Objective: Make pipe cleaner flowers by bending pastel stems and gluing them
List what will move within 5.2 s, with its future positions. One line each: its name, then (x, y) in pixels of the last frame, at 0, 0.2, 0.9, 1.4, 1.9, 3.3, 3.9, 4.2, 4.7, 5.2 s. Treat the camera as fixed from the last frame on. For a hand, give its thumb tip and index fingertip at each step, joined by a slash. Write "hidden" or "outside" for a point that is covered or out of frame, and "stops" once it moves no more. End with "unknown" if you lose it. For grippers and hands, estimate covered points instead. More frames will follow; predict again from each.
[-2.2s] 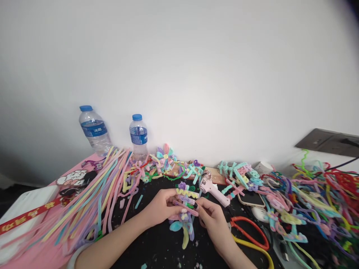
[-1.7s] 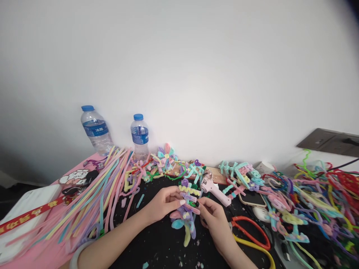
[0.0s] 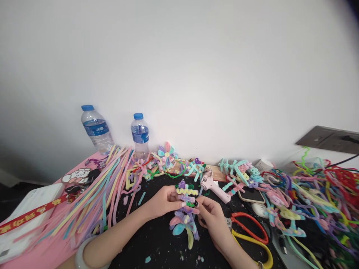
pastel pipe cleaner flower ornament: (186, 213) (186, 213) (185, 212) (186, 212) (186, 212) (184, 203) (179, 196) (178, 196) (179, 206) (179, 206)
left hand: (187, 205)/(188, 200) (186, 205)/(187, 201) (186, 203)/(188, 199) (186, 203)/(186, 200) (186, 204)/(186, 200) (183, 193)/(179, 194) (176, 188)/(172, 189) (171, 183)/(172, 186) (167, 175)/(166, 183) (166, 180)/(171, 173)

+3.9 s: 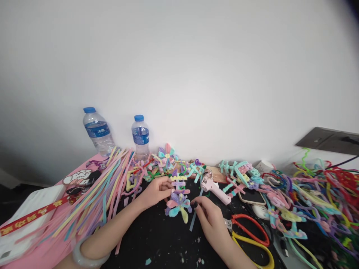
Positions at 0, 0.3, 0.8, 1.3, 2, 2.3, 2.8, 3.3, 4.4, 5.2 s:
green pipe cleaner: hidden hidden hidden hidden (176, 182) (177, 182) (178, 175) (193, 193) (187, 184) (189, 192)
left hand: (176, 189)/(172, 190) (170, 184)/(172, 187) (166, 176)/(165, 184) (166, 181)/(171, 174) (163, 180)/(169, 177) (166, 181)/(172, 182) (166, 178)/(173, 175) (178, 199)/(183, 197) (186, 199)/(183, 207) (176, 185)/(172, 192)
right hand: (197, 204)/(192, 205) (195, 208)/(193, 216) (195, 208)/(193, 217) (195, 208)/(194, 217) (194, 207)/(194, 217) (194, 208)/(193, 217) (197, 206)/(193, 203) (201, 204)/(198, 208) (194, 213)/(193, 221) (196, 210)/(198, 202)

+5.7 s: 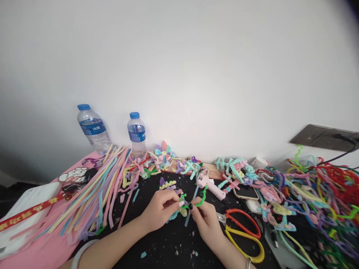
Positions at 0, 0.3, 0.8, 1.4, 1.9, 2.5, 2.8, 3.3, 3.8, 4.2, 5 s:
green pipe cleaner: (194, 203) (192, 207) (193, 205) (193, 202) (193, 203) (193, 202) (191, 196) (187, 207) (186, 213) (188, 208) (186, 208)
left hand: (182, 201)/(176, 210) (183, 209)/(176, 218) (186, 213)/(184, 215) (185, 206)/(189, 212) (187, 210)/(190, 207) (186, 208)/(188, 213) (184, 203)/(187, 208) (185, 204)/(185, 210) (186, 209)/(186, 218) (187, 208)/(186, 214) (184, 207)/(182, 213)
right hand: (191, 205)/(191, 215) (192, 212)/(189, 216) (192, 203)/(196, 213) (191, 202)/(194, 210) (193, 199)/(196, 207) (189, 201)/(193, 208) (198, 205)/(193, 195) (191, 207)/(187, 209) (186, 209)/(194, 217) (194, 202)/(194, 211) (191, 207)/(187, 209)

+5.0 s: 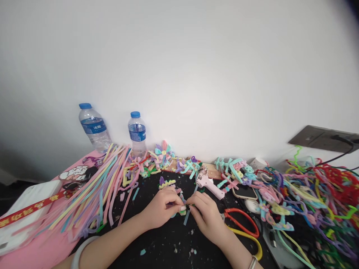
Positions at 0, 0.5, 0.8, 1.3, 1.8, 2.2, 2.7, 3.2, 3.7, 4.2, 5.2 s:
green pipe cleaner: (186, 207) (186, 206) (187, 209) (184, 214) (187, 202) (184, 206) (185, 208) (187, 207) (184, 215) (187, 206) (185, 206)
left hand: (184, 205)/(182, 212) (184, 204)/(183, 212) (185, 207)/(183, 213) (186, 211)/(182, 220) (183, 203)/(182, 209) (181, 205)/(180, 211) (182, 206)/(179, 215) (184, 205)/(182, 212) (187, 212)/(183, 219) (186, 210)/(184, 212) (186, 212)/(185, 207)
right hand: (191, 206)/(186, 208) (191, 204)/(188, 210) (189, 209)/(186, 211) (188, 209)/(188, 218) (192, 205)/(184, 202) (189, 208)/(183, 206) (190, 206)/(188, 212) (190, 203)/(190, 212) (187, 213)/(186, 217) (193, 204)/(189, 210) (193, 201)/(192, 211)

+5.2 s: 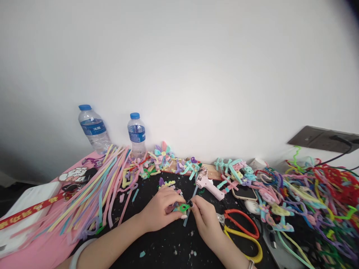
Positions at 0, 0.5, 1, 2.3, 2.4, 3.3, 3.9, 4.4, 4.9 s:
green pipe cleaner: (185, 208) (179, 176) (168, 168) (177, 174) (177, 175) (179, 182) (179, 181) (169, 179) (164, 172)
scissors with red and yellow handles: (231, 225) (231, 225) (224, 221) (200, 199) (198, 200) (195, 206) (195, 207) (202, 197) (218, 241)
left hand: (185, 214)/(184, 208) (171, 184)/(171, 194) (165, 176)/(164, 186) (170, 183)/(170, 192) (170, 184)/(170, 193) (172, 188)/(171, 199) (171, 188)/(171, 199) (167, 180)/(171, 184) (163, 175)/(167, 174)
right hand: (192, 203)/(191, 213) (214, 202)/(213, 204) (245, 230)/(237, 223) (201, 209)/(203, 202) (199, 210)/(204, 206) (195, 214)/(203, 215) (194, 210)/(204, 216) (204, 204)/(208, 206) (235, 242)/(227, 238)

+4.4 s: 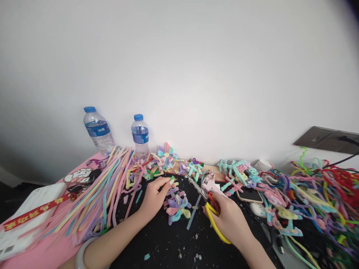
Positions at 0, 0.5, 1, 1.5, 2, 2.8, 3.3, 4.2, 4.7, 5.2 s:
green pipe cleaner: (173, 180) (168, 173) (172, 176) (177, 182) (190, 204) (190, 209) (191, 212) (177, 180) (175, 178) (180, 184)
scissors with red and yellow handles: (208, 199) (225, 245) (207, 247) stops
pink hot glue gun: (214, 187) (214, 187) (214, 187) (214, 187) (214, 187) (214, 187) (214, 187) (213, 187) (216, 184) (214, 200)
left hand: (172, 181)/(175, 186) (168, 176)/(170, 175) (168, 181)/(173, 174) (174, 182)/(175, 180) (187, 203)/(188, 206) (189, 211)/(191, 210) (189, 212)/(191, 213) (172, 182)/(172, 191) (170, 179)/(172, 186) (175, 185)/(172, 195)
right hand: (209, 206)/(213, 208) (242, 246)/(233, 241) (223, 209)/(219, 211) (216, 193)/(216, 181) (196, 206)/(193, 213) (196, 207)/(195, 219) (196, 207)/(196, 218) (216, 194)/(218, 182) (217, 190)/(217, 180) (205, 203)/(208, 209)

